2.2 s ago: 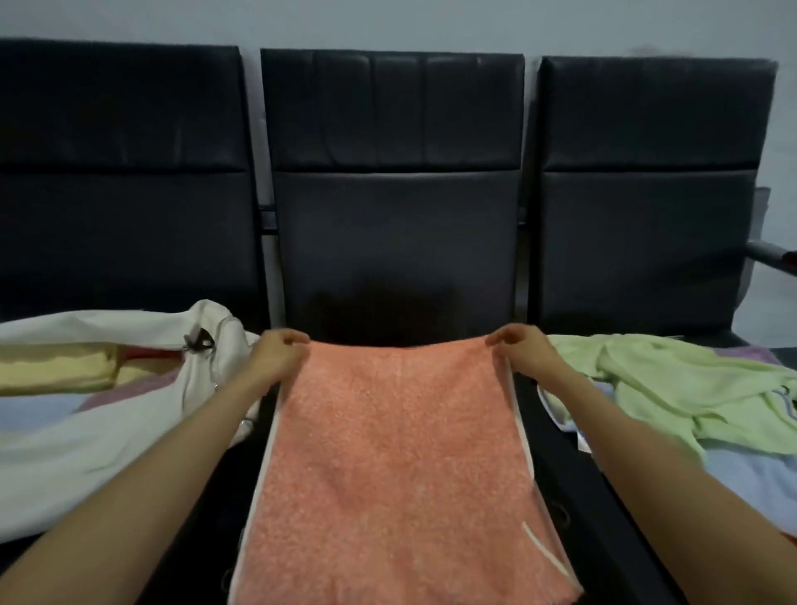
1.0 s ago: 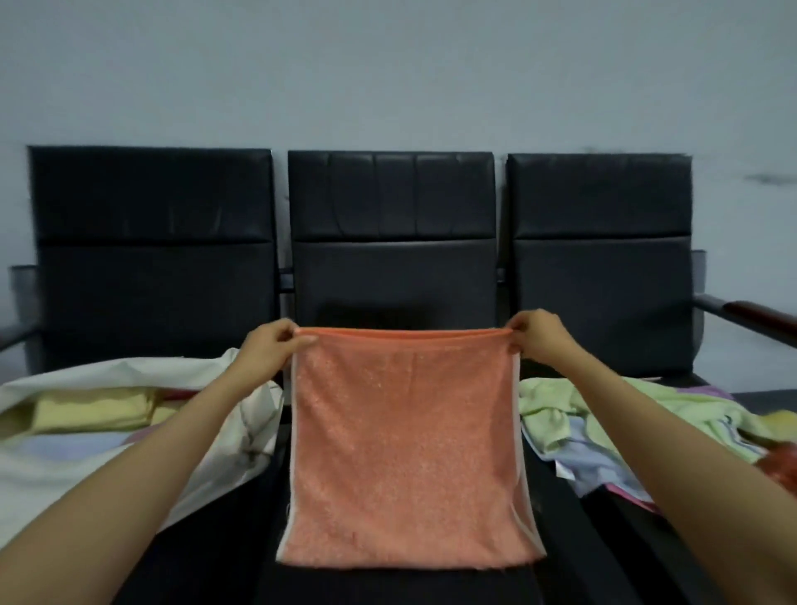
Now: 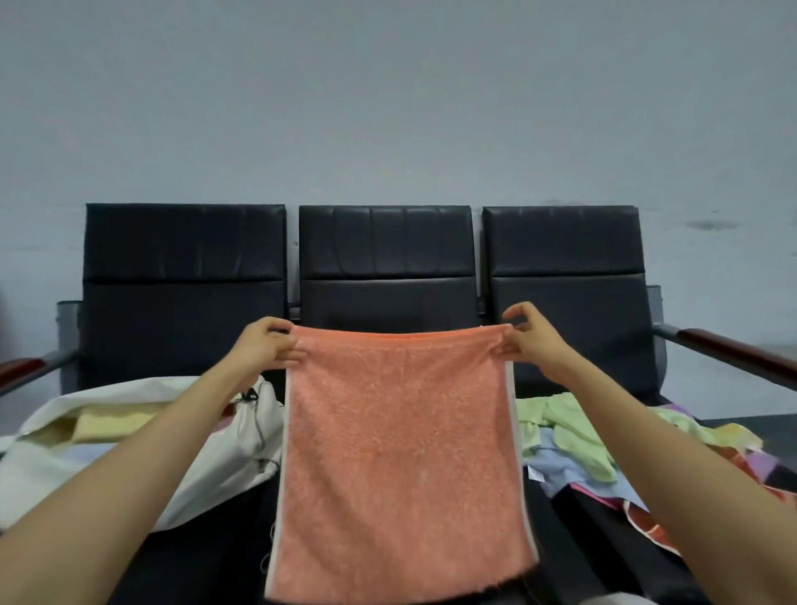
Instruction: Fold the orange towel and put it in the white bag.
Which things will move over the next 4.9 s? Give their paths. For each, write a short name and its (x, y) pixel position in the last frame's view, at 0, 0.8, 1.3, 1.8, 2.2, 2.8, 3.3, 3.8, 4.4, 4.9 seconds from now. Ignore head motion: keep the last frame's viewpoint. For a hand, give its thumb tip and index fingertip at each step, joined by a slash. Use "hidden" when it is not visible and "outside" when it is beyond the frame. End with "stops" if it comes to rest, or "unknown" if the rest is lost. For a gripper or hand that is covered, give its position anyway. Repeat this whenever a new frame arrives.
orange towel: (401, 459) (395, 500) (398, 477) (398, 487) (396, 483) (385, 525) (378, 523) (400, 513) (415, 514) (394, 523)
left hand: (295, 339)/(293, 329) (292, 493)/(307, 486) (316, 447)/(328, 430) (324, 466)/(323, 449) (384, 480)/(372, 457) (298, 513)/(306, 491) (306, 496)/(296, 491) (394, 457)/(403, 443) (395, 484)/(394, 464) (389, 515)/(372, 486)
right hand: (506, 333)/(505, 319) (509, 460)/(497, 467) (485, 439)/(469, 426) (472, 445)/(467, 431) (409, 474)/(418, 451) (408, 512)/(416, 481) (397, 522)/(394, 501) (434, 479)/(427, 482) (445, 507)/(454, 460) (397, 500)/(405, 476)

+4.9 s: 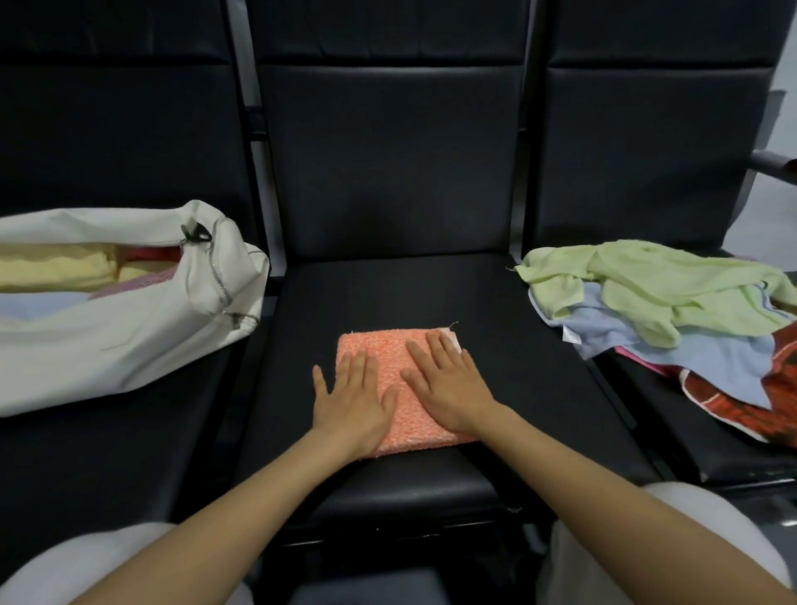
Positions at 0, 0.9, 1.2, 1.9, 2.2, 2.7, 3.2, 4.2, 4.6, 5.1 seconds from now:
orange towel: (398, 389) (389, 383) (386, 373) (370, 333) (370, 321) (371, 335) (370, 358) (108, 269) (40, 277) (46, 279)
left hand: (392, 382)/(371, 348) (341, 373)/(323, 378) (337, 366)/(324, 372) (339, 357)/(320, 290) (316, 355)/(313, 307) (324, 348)/(305, 315) (322, 353)/(298, 328) (40, 286)/(61, 272) outside (28, 296)/outside
right hand: (402, 367)/(411, 338) (416, 364)/(446, 369) (418, 350)/(436, 341) (415, 357)/(410, 294) (416, 339)/(415, 291) (419, 341)/(414, 311) (417, 334)/(424, 302) (153, 252)/(139, 241) (67, 267)/(54, 260) (80, 294)/(75, 290)

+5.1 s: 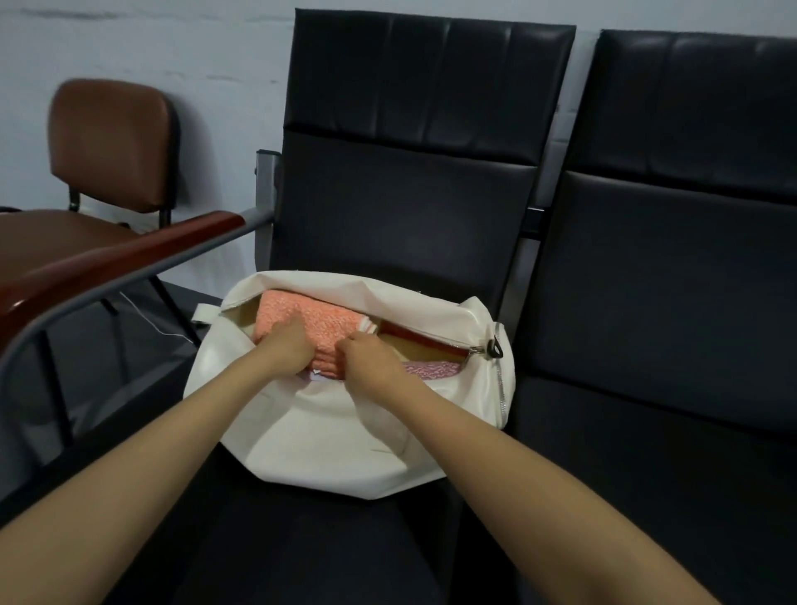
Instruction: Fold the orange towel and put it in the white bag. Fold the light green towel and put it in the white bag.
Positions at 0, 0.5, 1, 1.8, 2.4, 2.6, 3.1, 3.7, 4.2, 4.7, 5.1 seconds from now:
light green towel: outside outside outside outside outside outside (665, 546) (661, 539) (647, 574) (686, 597) (658, 576)
left hand: (306, 347)/(290, 307) (300, 345)/(300, 315) (608, 412)/(586, 341) outside outside outside outside (609, 559)/(605, 560) outside (750, 598)/(742, 592) outside
right hand: (350, 362)/(344, 354) (357, 360)/(343, 331) (690, 396)/(674, 337) outside outside outside outside outside outside outside outside

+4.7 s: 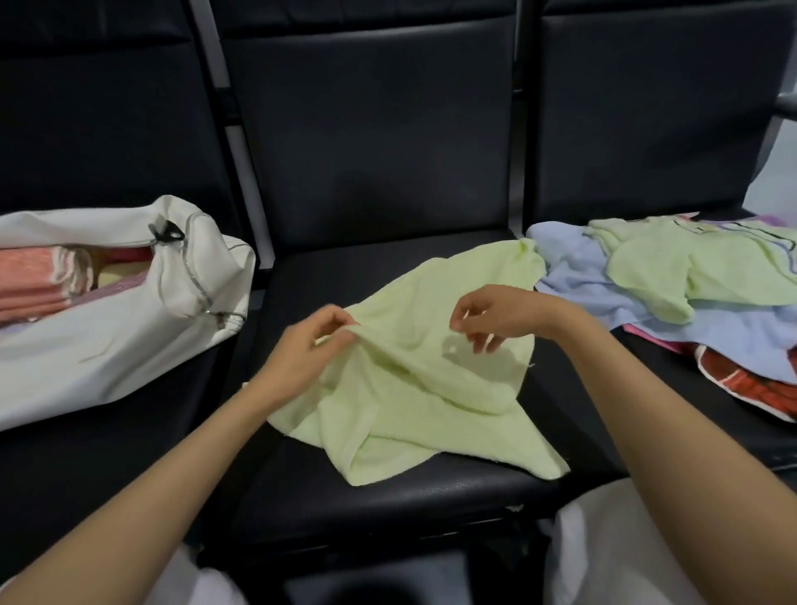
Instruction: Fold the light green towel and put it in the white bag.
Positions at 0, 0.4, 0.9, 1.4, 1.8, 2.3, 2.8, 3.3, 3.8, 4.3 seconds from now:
light green towel: (417, 362) (416, 359) (430, 378) (433, 384) (411, 357) (398, 379) (403, 356) (403, 395) (419, 359) (418, 351)
left hand: (361, 332)/(362, 331) (365, 355)/(372, 346) (358, 339)/(359, 357) (425, 313)/(415, 306) (350, 275)/(345, 275) (303, 343)/(290, 324) (292, 293)/(285, 296) (282, 326)/(299, 320) (318, 240)/(283, 220) (340, 351)/(318, 360)
right hand: (453, 326)/(453, 332) (467, 327)/(469, 323) (469, 327)/(477, 332) (511, 307)/(521, 290) (499, 238)/(494, 242) (483, 296)/(482, 280) (500, 241)/(499, 245) (530, 309)/(498, 318) (482, 214)/(481, 193) (511, 317)/(528, 312)

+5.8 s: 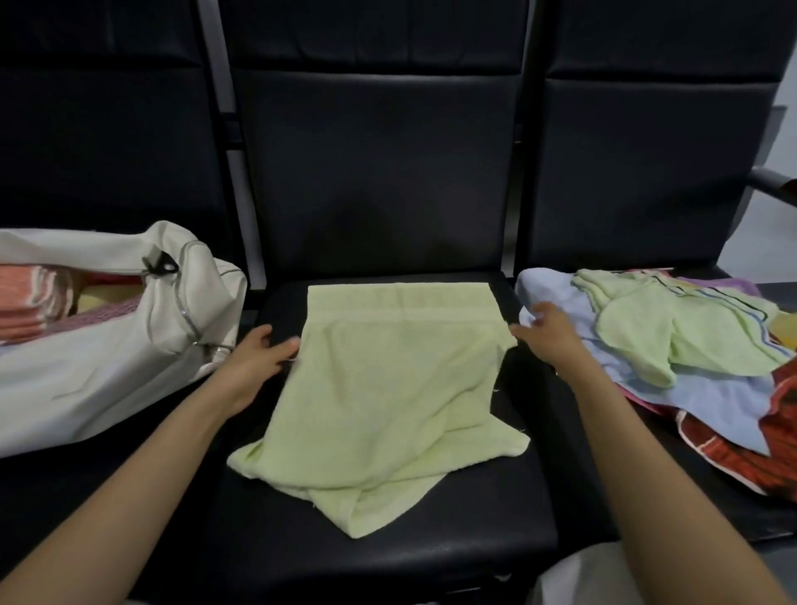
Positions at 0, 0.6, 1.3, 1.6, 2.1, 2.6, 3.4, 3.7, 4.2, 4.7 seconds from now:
light green towel: (392, 393) (386, 394) (384, 387) (386, 380) (384, 383) (403, 382) (414, 378) (410, 374) (408, 312) (404, 464)
left hand: (299, 343)/(276, 330) (293, 391)/(272, 384) (284, 334)/(274, 308) (299, 385)/(276, 367) (274, 420)/(271, 386) (279, 377)/(294, 355) (343, 415)/(349, 402) (320, 392)/(321, 402) (158, 171)/(187, 152) (72, 212)/(106, 160)
right hand: (509, 326)/(522, 314) (491, 360)/(496, 360) (515, 312)/(524, 296) (481, 355)/(504, 365) (475, 338)/(481, 336) (521, 320)/(519, 314) (533, 444)/(527, 423) (530, 402)/(536, 409) (692, 184)/(662, 186) (770, 220)/(727, 206)

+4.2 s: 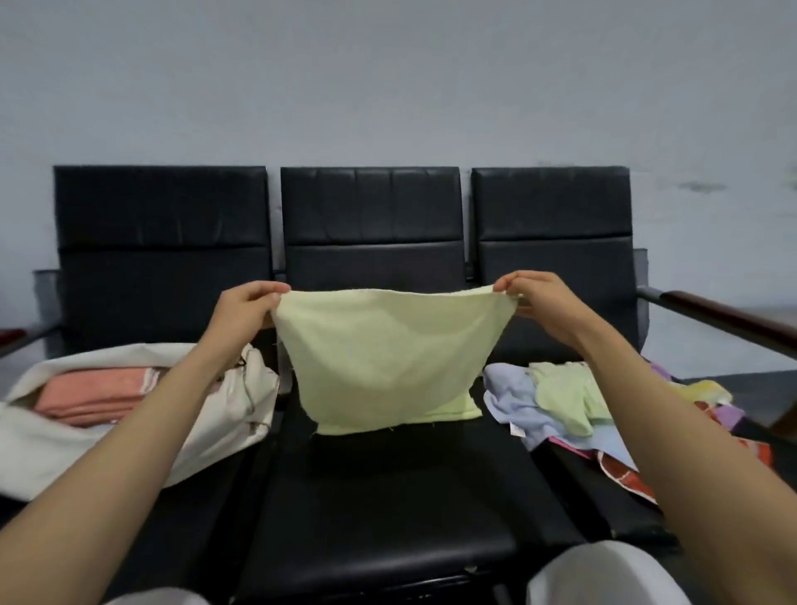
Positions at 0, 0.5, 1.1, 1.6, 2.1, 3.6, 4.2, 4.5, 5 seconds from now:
light green towel: (389, 358) (386, 422) (398, 470) (397, 485) (394, 460) (391, 324) (388, 470) (390, 444) (389, 456)
left hand: (279, 298)/(290, 290) (265, 310)/(274, 293) (323, 366)/(324, 360) (332, 404)/(325, 392) (317, 372)/(319, 367) (280, 291)/(291, 282) (296, 441)/(292, 444) (305, 403)/(309, 398) (312, 434)/(310, 420)
right hand: (511, 293)/(494, 294) (516, 303)/(502, 299) (475, 358)/(478, 366) (462, 399)/(464, 393) (468, 371)/(479, 368) (499, 267)/(500, 258) (487, 425)/(485, 421) (477, 392)/(479, 387) (467, 414)/(471, 406)

